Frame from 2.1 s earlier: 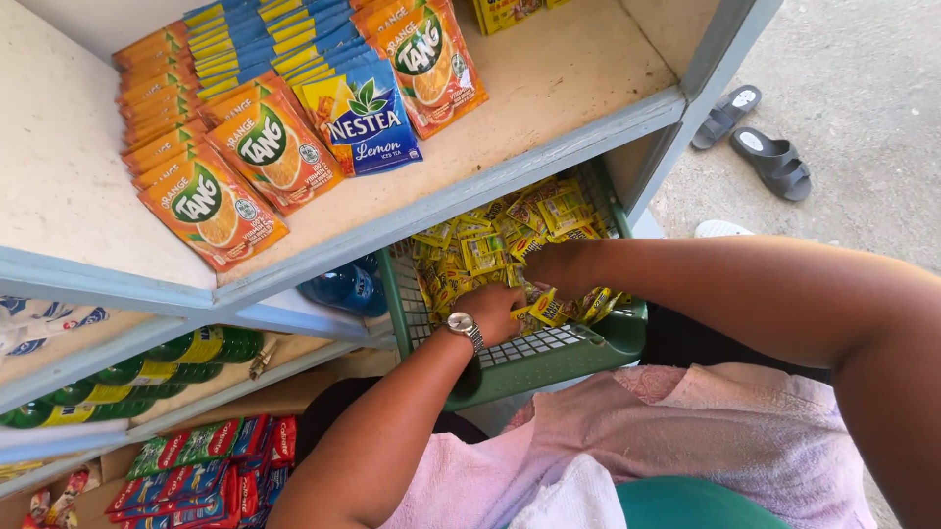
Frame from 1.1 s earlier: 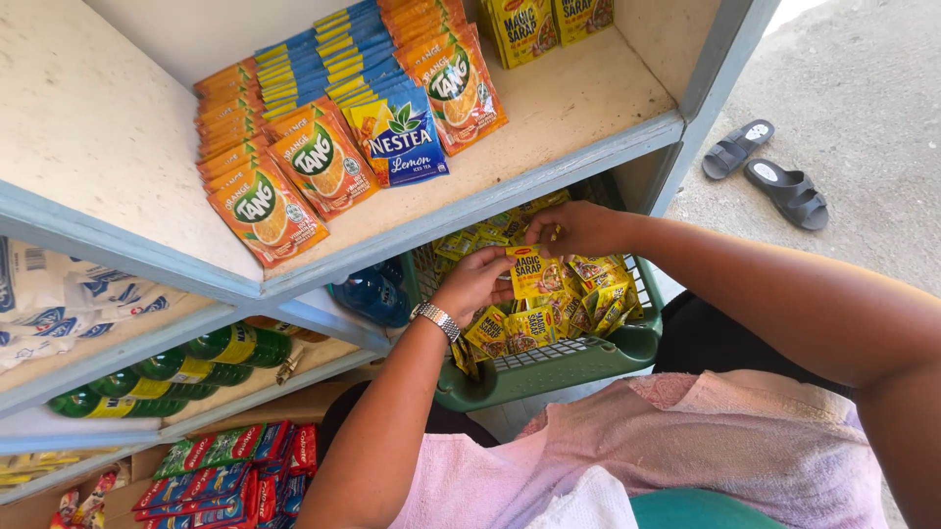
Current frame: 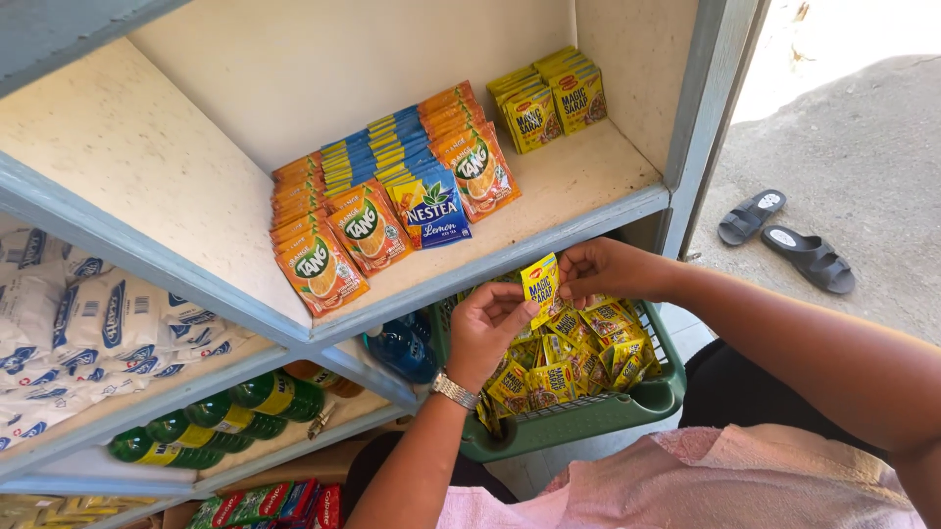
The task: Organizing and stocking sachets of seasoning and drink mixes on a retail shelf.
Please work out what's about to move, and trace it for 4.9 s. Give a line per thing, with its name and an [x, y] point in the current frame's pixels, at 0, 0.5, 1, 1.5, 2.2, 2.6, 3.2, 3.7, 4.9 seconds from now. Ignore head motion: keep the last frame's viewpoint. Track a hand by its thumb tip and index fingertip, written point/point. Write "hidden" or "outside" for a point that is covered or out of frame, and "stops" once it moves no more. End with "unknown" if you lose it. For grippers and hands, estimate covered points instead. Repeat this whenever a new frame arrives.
yellow Magic Sarap sachet: [541, 288] [534, 280] [534, 227] [564, 158] [576, 125] [579, 117] [584, 112] stops
left hand: [535, 312]/[530, 297] [514, 294]/[505, 280] [529, 288]/[506, 240] [570, 235]/[534, 175] [580, 192]/[554, 139] [582, 180]/[553, 131] [590, 175]/[559, 127] [595, 175]/[560, 128] [593, 176]/[571, 132]
right hand: [561, 296]/[561, 296] [564, 292]/[556, 290] [571, 236]/[572, 216] [592, 189]/[593, 146] [585, 155]/[593, 113] [587, 153]/[597, 111] [589, 149]/[592, 116] [590, 151]/[593, 118] [590, 147]/[596, 99]

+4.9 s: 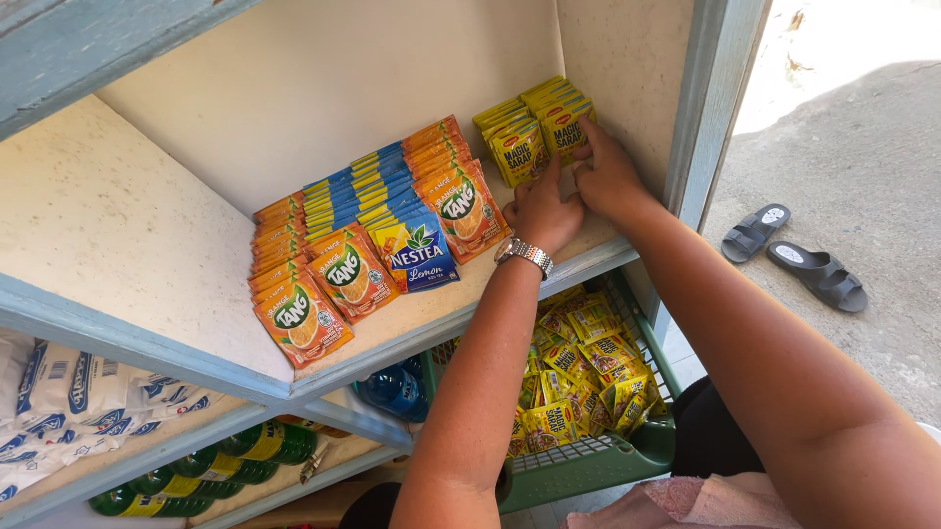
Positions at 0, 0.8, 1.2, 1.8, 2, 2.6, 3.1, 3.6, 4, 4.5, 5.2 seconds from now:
yellow Magic Sarap sachet: hidden hidden hidden hidden hidden [547, 397] [543, 387] [533, 354] [520, 338] [506, 342] [508, 286]
left hand: [582, 199]/[557, 153] [576, 198]/[553, 153] [573, 191]/[552, 157] [540, 303]/[553, 291] [535, 363]/[549, 346] [529, 394]/[535, 382] [514, 390]/[524, 382] [519, 373]/[514, 359] [513, 366]/[510, 354] [511, 371]/[515, 347] [496, 331]/[485, 306]
right hand: [578, 168]/[582, 117] [581, 170]/[584, 122] [584, 170]/[573, 132] [512, 205]/[502, 189] [492, 325]/[482, 323] [576, 403]/[551, 380] [553, 379]/[559, 370] [534, 345]/[540, 340] [534, 337]/[525, 324] [530, 350]/[533, 341] [541, 300]/[549, 273]

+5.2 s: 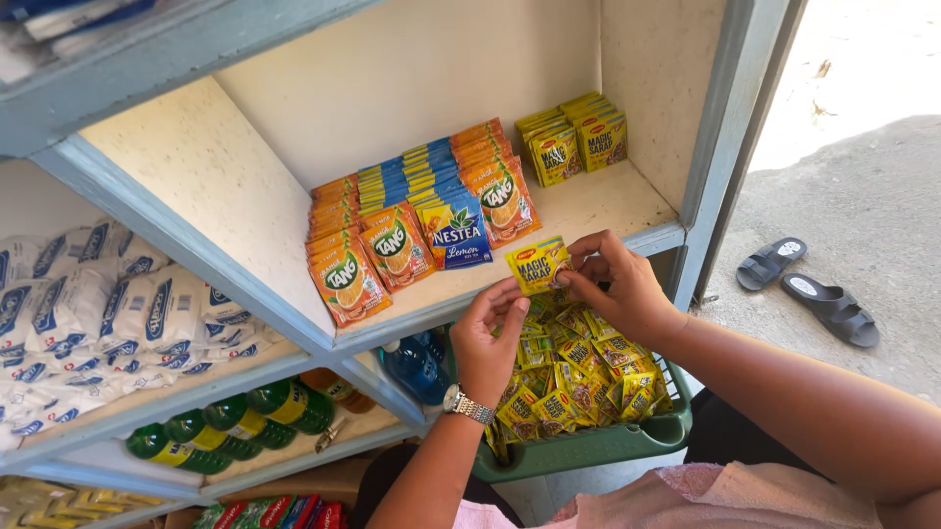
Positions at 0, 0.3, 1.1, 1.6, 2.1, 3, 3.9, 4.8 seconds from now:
yellow Magic Sarap sachet: [540, 266] [567, 227] [580, 163] [573, 155] [566, 155] stops
left hand: [525, 303]/[517, 282] [553, 291]/[540, 246] [596, 221]/[557, 181] [598, 209]/[556, 175] [593, 208]/[549, 176] [589, 210]/[553, 176] [587, 210]/[550, 174] [586, 206]/[569, 182]
right hand: [567, 281]/[576, 258] [588, 239]/[599, 216] [601, 181]/[598, 157] [598, 176]/[594, 154] [591, 183]/[583, 162] [590, 205]/[570, 173] [591, 200]/[573, 165] [590, 193]/[575, 162]

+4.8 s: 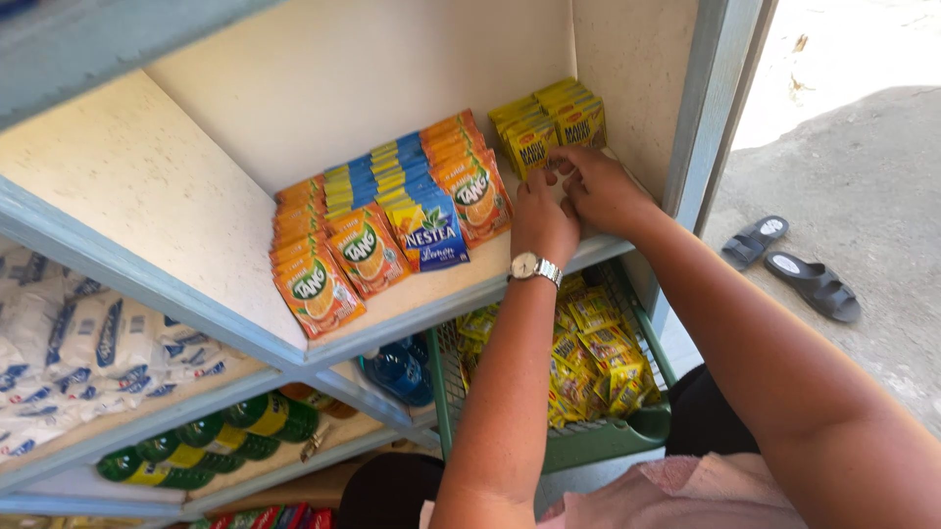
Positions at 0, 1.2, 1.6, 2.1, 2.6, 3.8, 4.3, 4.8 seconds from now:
yellow Magic Sarap sachet: hidden [544, 384] [542, 359] [544, 328] [542, 315] [525, 287] [511, 242] [551, 176]
left hand: [567, 200]/[548, 174] [524, 389]/[532, 382] [523, 367]/[522, 358] [550, 351]/[554, 331] [539, 322]/[541, 313] [534, 320]/[531, 308] [506, 273]/[495, 259] [532, 205]/[528, 198]
right hand: [571, 186]/[554, 153] [566, 384]/[542, 371] [561, 351]/[552, 347] [554, 324]/[543, 314] [558, 321]/[554, 307] [561, 301]/[548, 280] [549, 259]/[551, 238] [587, 218]/[589, 174]

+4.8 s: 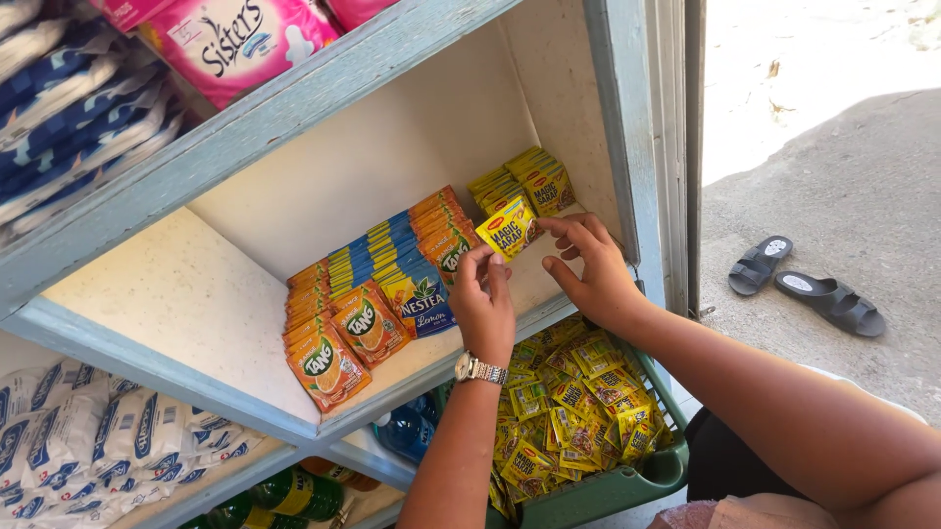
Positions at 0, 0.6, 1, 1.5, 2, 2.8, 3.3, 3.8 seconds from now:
yellow Magic Sarap sachet: [509, 229] [544, 204] [550, 199] [550, 186] stops
left hand: [497, 257]/[494, 250] [531, 222]/[526, 219] [534, 215]/[530, 211] [539, 205]/[531, 204] [538, 201]/[532, 201] [547, 208]/[536, 211] [543, 207]/[541, 212] [546, 209]/[535, 206]
right hand: [547, 263]/[540, 224] [554, 233]/[569, 197] [547, 223]/[560, 200] [544, 219]/[552, 190] [544, 220]/[550, 188] [547, 224]/[552, 192] stops

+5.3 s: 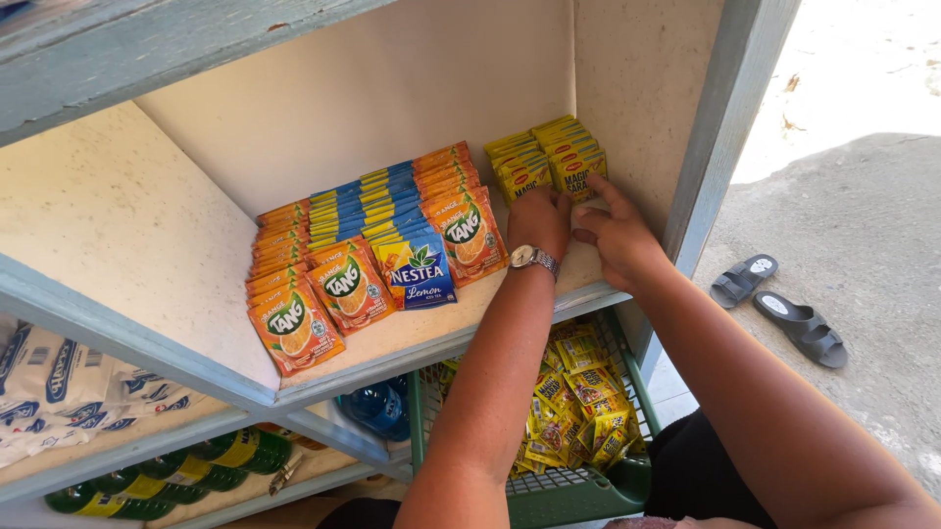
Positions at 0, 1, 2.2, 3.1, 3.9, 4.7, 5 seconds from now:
yellow Magic Sarap sachet: [581, 173] [600, 171] [597, 191] [569, 204] [587, 202] [590, 195] [595, 188]
left hand: [567, 193]/[558, 206] [572, 185]/[568, 186] [576, 207]/[568, 203] [566, 229]/[563, 223] [588, 222]/[574, 212] [588, 215]/[561, 192] [589, 211]/[576, 191]
right hand: [579, 216]/[587, 179] [601, 198]/[614, 162] [604, 223]/[613, 184] [599, 229]/[598, 205] [607, 214]/[610, 201] [588, 237]/[609, 198] [588, 233]/[605, 200]

